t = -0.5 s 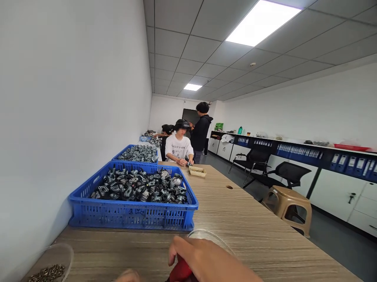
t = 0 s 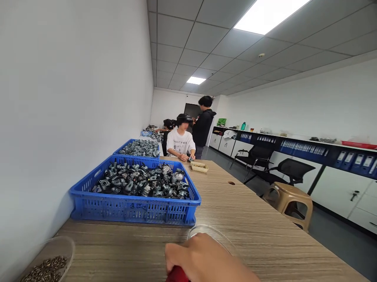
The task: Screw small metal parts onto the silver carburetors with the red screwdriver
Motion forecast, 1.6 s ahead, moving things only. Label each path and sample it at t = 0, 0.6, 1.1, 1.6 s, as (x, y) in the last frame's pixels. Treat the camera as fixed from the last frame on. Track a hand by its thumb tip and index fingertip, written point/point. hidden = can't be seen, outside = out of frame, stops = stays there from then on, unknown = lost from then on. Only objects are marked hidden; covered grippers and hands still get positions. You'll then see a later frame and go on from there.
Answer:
red-handled screwdriver: (176, 277) (169, 259) stops
right hand: outside (170, 266)/(167, 266) (173, 266)/(169, 262) (173, 265)/(167, 259)

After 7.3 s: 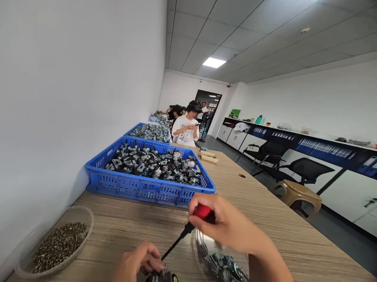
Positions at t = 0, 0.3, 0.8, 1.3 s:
red-handled screwdriver: (199, 215) (201, 216) (195, 228) (194, 228)
right hand: (188, 222)/(192, 223) (194, 223)/(198, 225) (188, 234)/(194, 237) (191, 234)/(191, 237)

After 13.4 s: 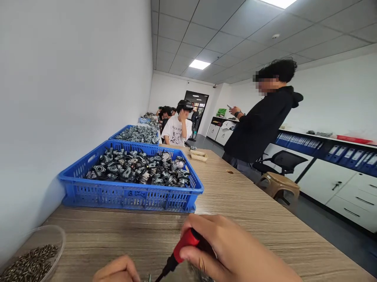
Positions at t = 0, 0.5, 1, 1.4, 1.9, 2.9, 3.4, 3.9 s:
red-handled screwdriver: (184, 247) (180, 228) (173, 232) (167, 245) (163, 252) (157, 268) (155, 270) (182, 250)
right hand: (180, 251)/(186, 253) (175, 229)/(177, 235) (171, 240)/(171, 236) (171, 255)/(163, 251) (151, 268)/(159, 256) (148, 281)/(152, 279) (148, 280)/(155, 275) (177, 258)/(177, 259)

